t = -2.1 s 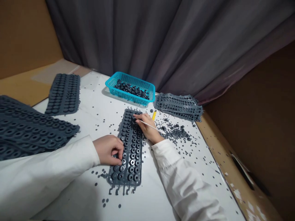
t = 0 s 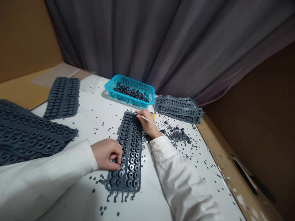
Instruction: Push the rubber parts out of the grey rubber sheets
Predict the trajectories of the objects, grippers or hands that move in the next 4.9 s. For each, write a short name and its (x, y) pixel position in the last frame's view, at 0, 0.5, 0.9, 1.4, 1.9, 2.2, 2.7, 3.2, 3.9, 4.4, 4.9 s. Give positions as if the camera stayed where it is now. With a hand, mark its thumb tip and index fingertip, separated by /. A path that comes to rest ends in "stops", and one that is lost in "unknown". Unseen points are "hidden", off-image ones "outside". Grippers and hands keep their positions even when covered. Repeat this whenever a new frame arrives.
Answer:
thin pale wooden stick: (150, 122) (147, 125) (145, 118) (147, 118) (143, 116) (144, 118) (146, 118) (146, 117) (147, 117) stops
left hand: (119, 167)/(118, 166) (119, 167)/(119, 165) (119, 167)/(119, 165) (119, 168)/(119, 166) (119, 168)/(119, 166) (119, 168)/(119, 166) (118, 168)/(119, 165) (118, 167)/(119, 166) (124, 149)/(125, 145) (132, 112)/(133, 109) (132, 113)/(131, 112)

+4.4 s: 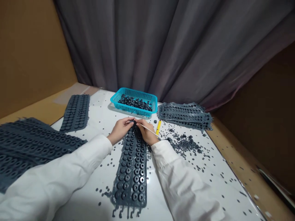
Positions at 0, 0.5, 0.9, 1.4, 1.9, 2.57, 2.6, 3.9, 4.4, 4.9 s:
thin pale wooden stick: (150, 130) (150, 128) (151, 126) (150, 128) (153, 126) (150, 132) (150, 132) (152, 138) (154, 137) (155, 136)
left hand: (136, 122)/(137, 119) (135, 122)/(135, 121) (135, 122)/(135, 118) (136, 123)/(136, 121) (136, 123)/(136, 119) (133, 125)/(135, 119) (134, 126)/(135, 119) (133, 126)/(134, 116) (133, 128)/(133, 114) (133, 129)/(133, 115)
right hand: (138, 124)/(134, 123) (138, 122)/(135, 122) (139, 123)/(138, 122) (138, 124)/(136, 122) (141, 121)/(140, 120) (138, 128)/(137, 128) (138, 128)/(137, 128) (137, 133)/(136, 133) (138, 132)/(137, 131) (139, 131)/(138, 130)

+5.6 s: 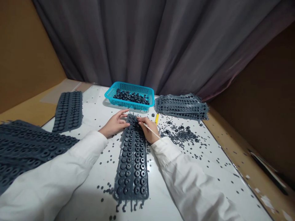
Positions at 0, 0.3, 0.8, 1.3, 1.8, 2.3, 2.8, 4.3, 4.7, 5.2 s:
thin pale wooden stick: (152, 131) (154, 130) (151, 132) (147, 140) (155, 136) (151, 143) (148, 149) (154, 150) stops
left hand: (131, 124)/(130, 110) (131, 123)/(132, 119) (130, 130)/(132, 124) (130, 130)/(132, 124) (129, 129)/(133, 123) (129, 133)/(135, 122) (130, 135)/(136, 123) (130, 136)/(136, 125) (129, 144)/(131, 132) (129, 142)/(130, 134)
right hand: (139, 123)/(137, 123) (136, 127)/(136, 128) (135, 131)/(134, 130) (133, 133)/(130, 132) (138, 128)/(136, 127) (134, 139)/(132, 137) (134, 135)/(130, 134) (137, 142)/(135, 141) (136, 146)/(134, 145) (136, 146)/(134, 145)

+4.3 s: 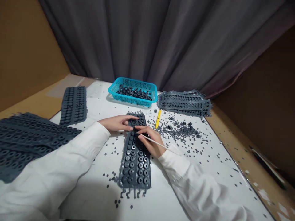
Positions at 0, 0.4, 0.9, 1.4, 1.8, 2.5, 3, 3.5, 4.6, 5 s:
thin pale wooden stick: (156, 143) (156, 144) (157, 145) (157, 152) (159, 151) (159, 155) (163, 153) (159, 158) (159, 162) (156, 168)
left hand: (132, 130)/(138, 120) (132, 137)/(133, 127) (132, 135)/(133, 128) (133, 136)/(133, 129) (130, 141)/(132, 127) (131, 140)/(131, 129) (131, 140)/(132, 129) (131, 140)/(132, 130) (129, 144)/(133, 135) (130, 145)/(133, 136)
right hand: (140, 136)/(138, 134) (138, 140)/(137, 138) (138, 140)/(137, 138) (141, 135)/(136, 133) (139, 145)/(136, 144) (138, 147)/(134, 145) (143, 141)/(140, 139) (138, 148)/(134, 146) (137, 155)/(134, 153) (135, 156)/(133, 153)

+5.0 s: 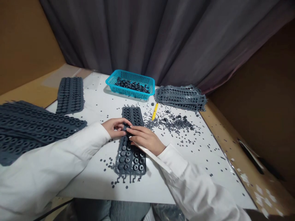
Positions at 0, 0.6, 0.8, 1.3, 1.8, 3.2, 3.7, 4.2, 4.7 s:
thin pale wooden stick: (151, 154) (160, 145) (155, 148) (155, 153) (154, 155) (157, 158) (155, 168) (159, 165) (161, 161)
left hand: (127, 134)/(130, 126) (127, 134)/(130, 127) (127, 132)/(130, 127) (125, 142)/(130, 136) (126, 139)/(131, 134) (128, 137)/(132, 132) (127, 142)/(133, 130) (129, 140)/(133, 130) (128, 145)/(135, 130)
right hand: (131, 143)/(129, 140) (141, 131)/(138, 129) (135, 142)/(133, 140) (133, 147)/(132, 146) (133, 148)/(131, 146) (134, 152)/(131, 149) (136, 144)/(132, 142) (135, 157)/(132, 154) (137, 156)/(134, 153)

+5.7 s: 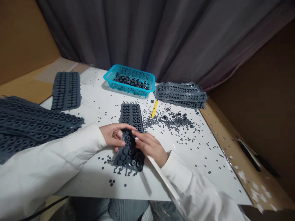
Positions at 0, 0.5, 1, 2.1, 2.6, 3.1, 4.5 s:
grey rubber sheet with ring parts: (130, 136) (131, 133) (131, 133) (133, 132) (133, 133) (133, 133) (136, 132)
thin pale wooden stick: (160, 173) (166, 161) (167, 160) (172, 157) (173, 159) (173, 159) (176, 155)
left hand: (128, 144)/(135, 130) (129, 137)/(135, 131) (130, 139)/(134, 131) (131, 134)/(134, 124) (132, 140)/(136, 130) stops
right hand: (138, 145)/(132, 142) (142, 149)/(139, 145) (144, 150)/(139, 147) (148, 139)/(145, 136) (149, 146)/(145, 143) (147, 147)/(144, 144) (153, 133)/(149, 131)

